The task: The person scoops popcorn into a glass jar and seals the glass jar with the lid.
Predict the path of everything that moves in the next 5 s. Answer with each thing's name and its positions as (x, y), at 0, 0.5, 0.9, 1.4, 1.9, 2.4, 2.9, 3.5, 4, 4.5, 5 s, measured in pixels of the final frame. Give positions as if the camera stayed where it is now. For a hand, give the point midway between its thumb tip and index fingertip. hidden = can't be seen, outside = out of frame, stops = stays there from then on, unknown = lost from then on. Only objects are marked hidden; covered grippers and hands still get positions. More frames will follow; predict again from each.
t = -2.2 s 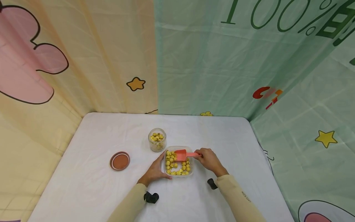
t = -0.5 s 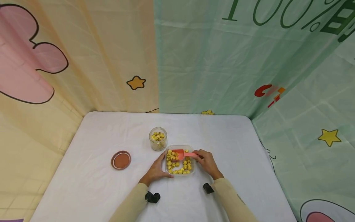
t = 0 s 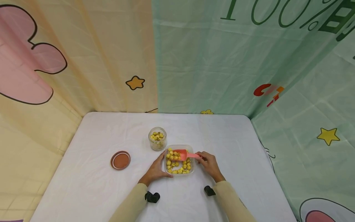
pink plastic scoop: (184, 155) (185, 154) (186, 153) (186, 148) (185, 144) (183, 139) (180, 136) (175, 133) (174, 132) stops
scoopful of yellow popcorn: (175, 155) (177, 154) (177, 152) (178, 148) (177, 143) (175, 138) (172, 135) (167, 132) stops
left hand: (169, 164) (169, 164) (168, 164) (165, 164) (157, 161) (149, 153) (150, 143) (153, 139) (154, 137) stops
right hand: (194, 157) (196, 157) (197, 156) (197, 152) (196, 147) (194, 142) (191, 138) (185, 134) (185, 133) (183, 132) (183, 131)

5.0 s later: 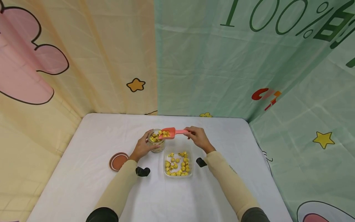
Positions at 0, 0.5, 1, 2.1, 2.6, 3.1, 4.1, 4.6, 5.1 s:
pink plastic scoop: (171, 133) (170, 132) (170, 130) (171, 131) (176, 132) (182, 141) (184, 159) stops
right hand: (182, 133) (180, 131) (177, 129) (179, 130) (186, 133) (194, 143) (195, 161) stops

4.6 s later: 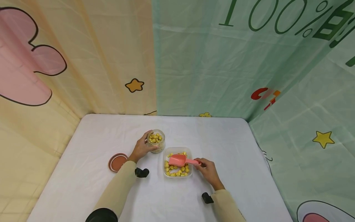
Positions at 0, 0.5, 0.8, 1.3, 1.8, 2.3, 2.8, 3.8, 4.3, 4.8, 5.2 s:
right hand: (192, 163) (192, 162) (194, 157) (193, 149) (182, 143) (170, 138) (162, 138) stops

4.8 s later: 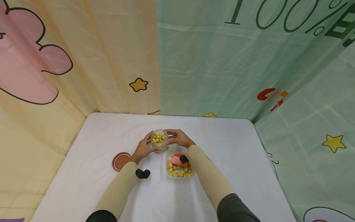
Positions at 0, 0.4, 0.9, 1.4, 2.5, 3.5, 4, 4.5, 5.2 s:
round brown jar lid: (121, 161) (121, 161) (121, 161) (121, 161) (121, 161) (121, 161) (124, 157) (131, 151) (139, 146)
left hand: (155, 140) (148, 141) (131, 144) (121, 152) (118, 163) (118, 164) (121, 159) (128, 152) (136, 146)

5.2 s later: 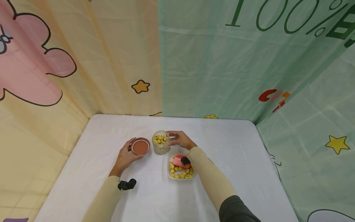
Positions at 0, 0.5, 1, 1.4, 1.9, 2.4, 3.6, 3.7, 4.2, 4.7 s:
round brown jar lid: (140, 147) (143, 144) (144, 141) (147, 138) (151, 137) (155, 137) (161, 137) stops
left hand: (137, 147) (140, 145) (142, 140) (147, 138) (151, 136) (156, 136) (164, 137) stops

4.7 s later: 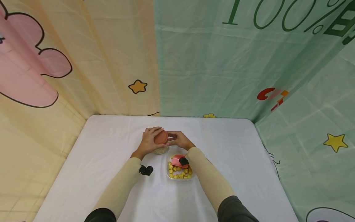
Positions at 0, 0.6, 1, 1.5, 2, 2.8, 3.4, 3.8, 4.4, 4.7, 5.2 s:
left hand: (163, 138) (163, 138) (163, 138) (161, 137) (159, 138) (156, 140) (157, 144) stops

